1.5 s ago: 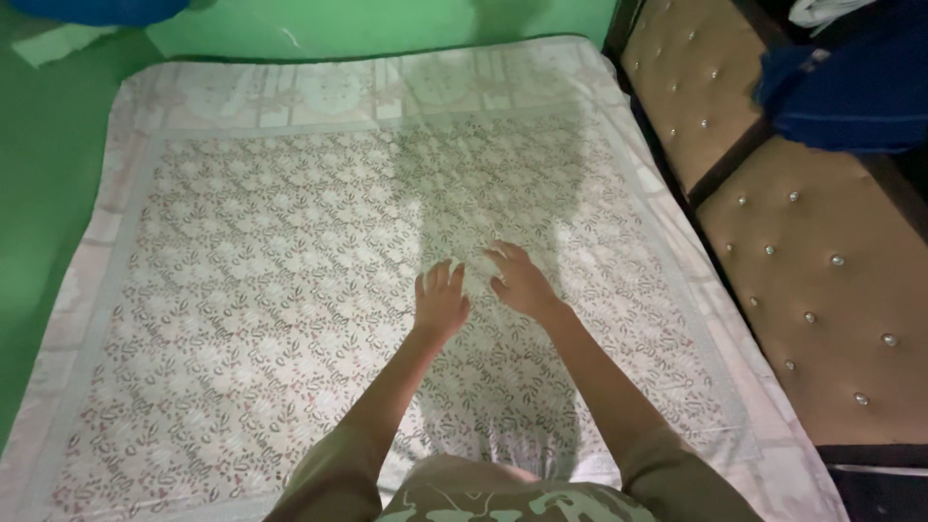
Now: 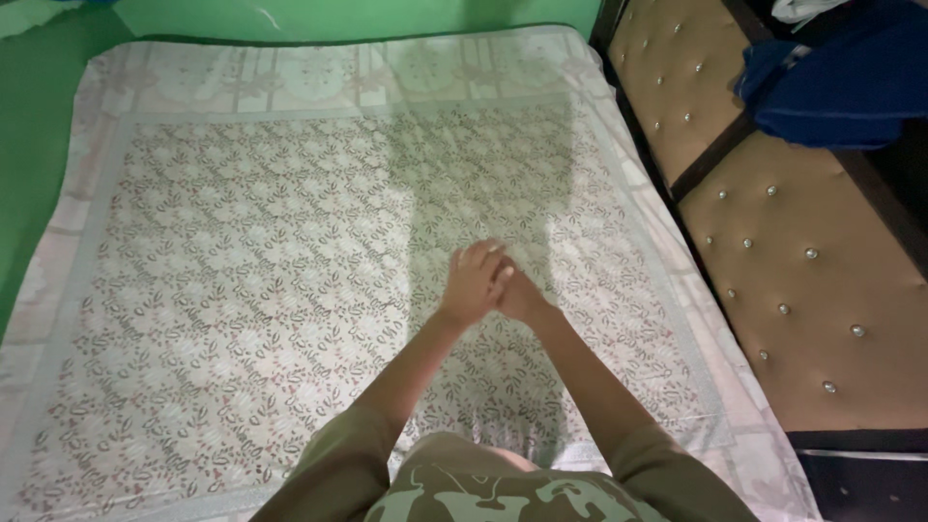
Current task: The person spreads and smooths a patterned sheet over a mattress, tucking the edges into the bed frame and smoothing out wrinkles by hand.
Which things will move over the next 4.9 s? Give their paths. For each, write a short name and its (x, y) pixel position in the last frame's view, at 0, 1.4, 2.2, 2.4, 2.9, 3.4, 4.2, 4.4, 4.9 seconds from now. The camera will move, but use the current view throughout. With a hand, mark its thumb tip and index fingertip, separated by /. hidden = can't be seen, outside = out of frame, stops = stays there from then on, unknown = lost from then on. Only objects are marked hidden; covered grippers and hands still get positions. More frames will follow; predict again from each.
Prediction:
left hand: (508, 269)/(503, 245) (477, 246)/(468, 219) (519, 162)/(505, 147) (506, 147)/(496, 126) (473, 67)/(466, 42) (465, 53)/(458, 26) (537, 60)/(524, 34) (526, 75)/(514, 52) (512, 32)/(506, 10)
right hand: (484, 289)/(478, 262) (500, 255)/(497, 227) (584, 169)/(577, 144) (559, 154)/(555, 124) (499, 96)/(504, 68) (529, 101)/(537, 74) (579, 63)/(578, 34) (577, 67)/(575, 40) (559, 29)/(562, 4)

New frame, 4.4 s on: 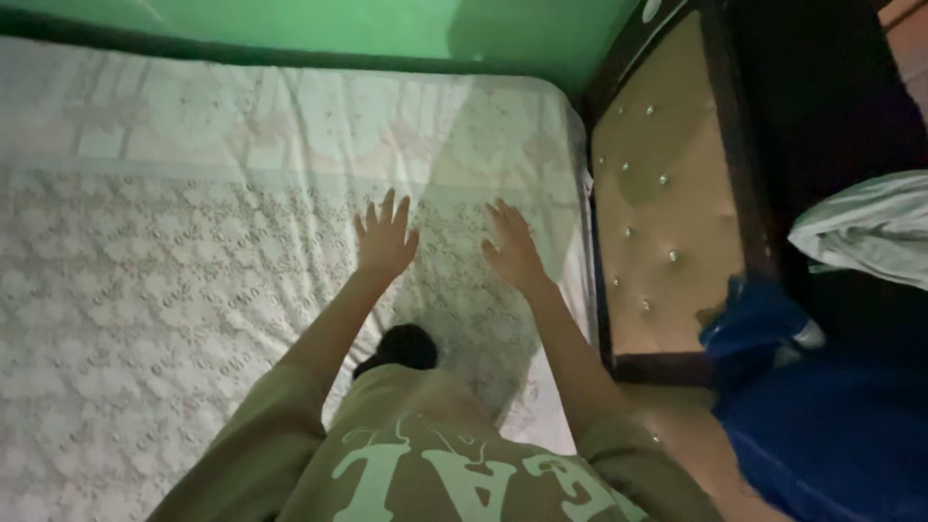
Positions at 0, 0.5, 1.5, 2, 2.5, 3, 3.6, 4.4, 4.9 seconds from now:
floral patterned bed sheet: (232, 276) (232, 276) (232, 276) (232, 276) (232, 276) (232, 276) (232, 276) (232, 276) (412, 143)
left hand: (416, 236)/(405, 199) (422, 146)/(420, 111) (509, 116)/(502, 84) (525, 102)/(516, 66) (515, 124)/(504, 92) (488, 93)/(485, 62) (478, 106)/(476, 68) (512, 141)/(512, 99) (523, 129)/(507, 95)
right hand: (487, 245)/(490, 206) (483, 164)/(494, 127) (565, 127)/(572, 96) (584, 117)/(591, 82) (575, 130)/(579, 97) (568, 125)/(586, 98) (548, 137)/(564, 119) (511, 131)/(530, 107) (564, 117)/(570, 109)

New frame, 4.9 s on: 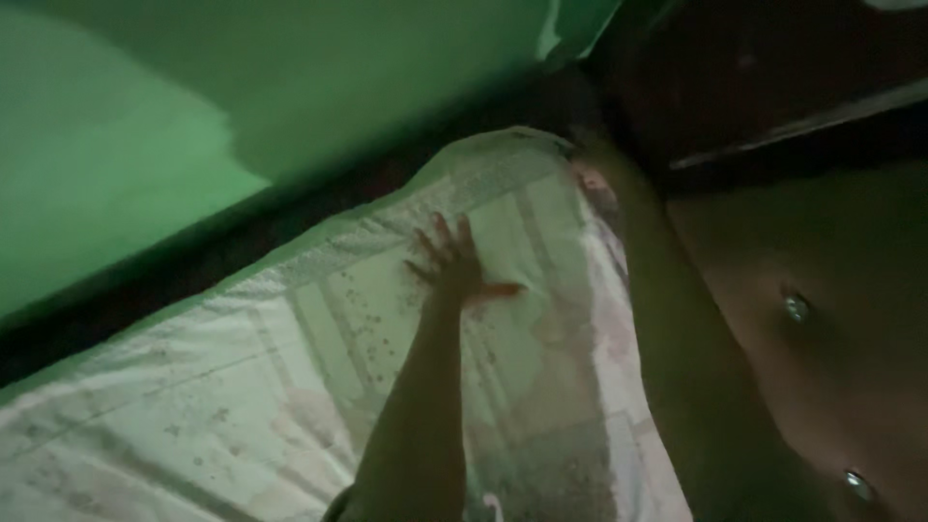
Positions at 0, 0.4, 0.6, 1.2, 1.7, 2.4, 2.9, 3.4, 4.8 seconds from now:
floral patterned bed sheet: (341, 370) (332, 354) (339, 358) (336, 347) (362, 337) (364, 343) (411, 335) (434, 313) (451, 309)
left hand: (519, 296)/(455, 216) (520, 296)/(454, 221) (521, 297)/(452, 220) (522, 293)/(452, 221) (519, 295)/(452, 222) (519, 292)/(452, 221) (431, 197)/(397, 169) (452, 147)/(456, 138) (459, 154)/(455, 151)
right hand: (569, 169)/(570, 135) (557, 118)/(556, 103) (559, 135)/(561, 126) (573, 86)/(561, 89) (546, 152)/(555, 138) (489, 123)/(494, 115) (492, 115)/(493, 101) (521, 116)/(525, 93) (526, 208)/(546, 167)

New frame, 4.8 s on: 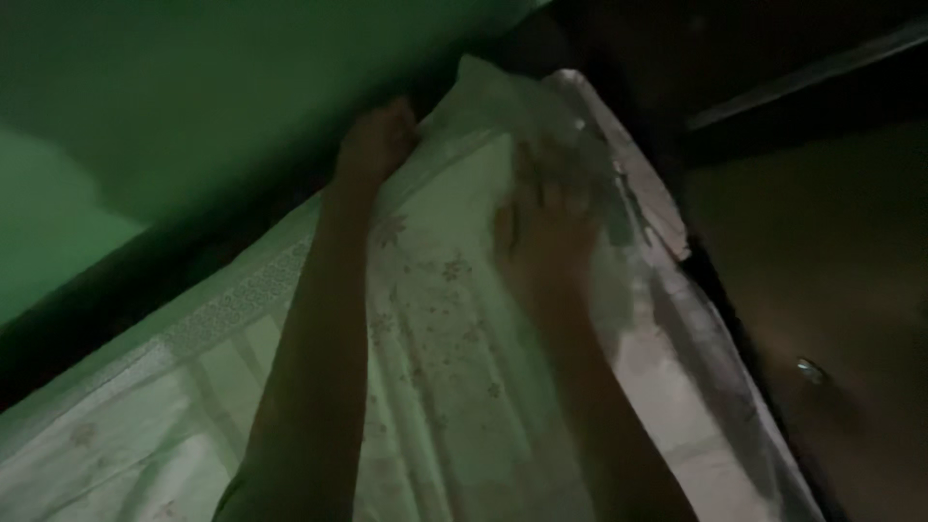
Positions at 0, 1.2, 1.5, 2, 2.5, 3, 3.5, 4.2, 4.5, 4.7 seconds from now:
floral patterned bed sheet: (428, 341) (246, 456) stops
left hand: (413, 136)/(408, 132) outside outside outside outside outside outside outside outside outside
right hand: (504, 206)/(524, 148) (566, 505)/(573, 463) outside/(571, 505) outside outside outside outside outside outside outside

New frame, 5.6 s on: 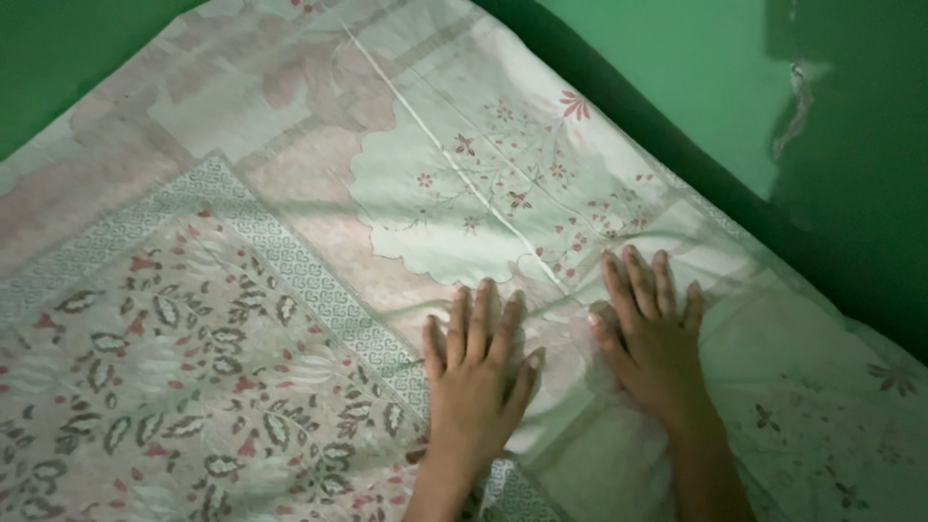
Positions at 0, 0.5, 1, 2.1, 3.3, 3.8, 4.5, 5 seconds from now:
floral patterned bed sheet: (377, 312) (377, 312) (377, 312) (377, 312) (336, 286) (338, 284) (345, 272) (355, 251)
left hand: (531, 359)/(511, 295) (526, 357)/(506, 295) (520, 358)/(501, 298) (468, 227)/(409, 195) (482, 228)/(435, 187) (514, 256)/(471, 202) (578, 232)/(571, 180) (548, 122)/(534, 91)
right hand: (596, 319)/(611, 259) (591, 307)/(611, 247) (561, 174)/(591, 124) (609, 154)/(601, 117) (584, 115)/(589, 116) (608, 75)/(613, 55) (569, 89)/(564, 59) (567, 90)/(563, 89)

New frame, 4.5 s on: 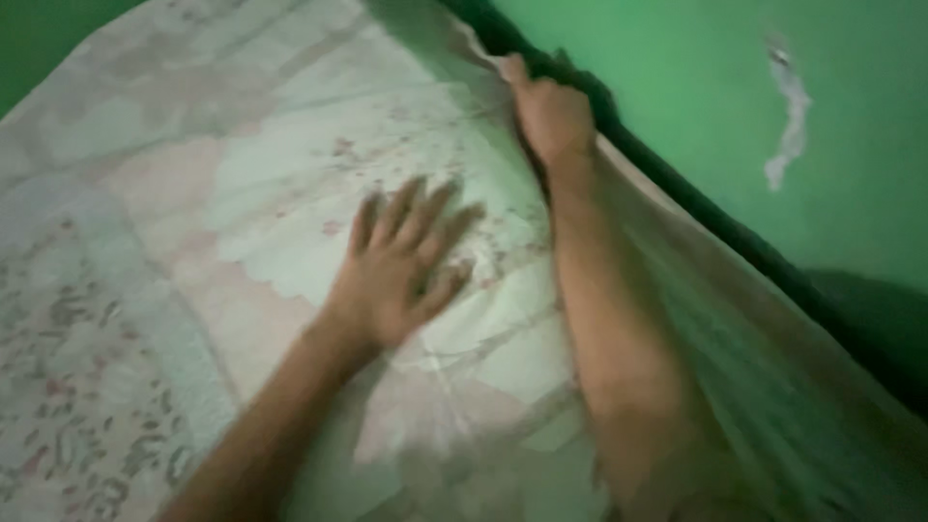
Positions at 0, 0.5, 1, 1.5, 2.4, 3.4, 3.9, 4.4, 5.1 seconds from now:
floral patterned bed sheet: (312, 290) (334, 270) (332, 257) (338, 243) (335, 246) (338, 247) (344, 276) (344, 276) (274, 295)
left hand: (466, 258)/(464, 192) (507, 129)/(496, 94) (505, 163)/(488, 140) (509, 175)/(499, 166) (496, 32)/outside (506, 47)/(508, 33) (367, 74)/(362, 35) (296, 180)/(254, 125) (283, 165)/(220, 96)
right hand: (536, 90)/(526, 54) (537, 92)/(535, 91) (493, 182)/(488, 190) (511, 189)/(505, 194) (495, 145)/(496, 135) (491, 107)/(484, 109) (368, 83)/(363, 82) (328, 202)/(316, 136) (274, 57)/(262, 6)

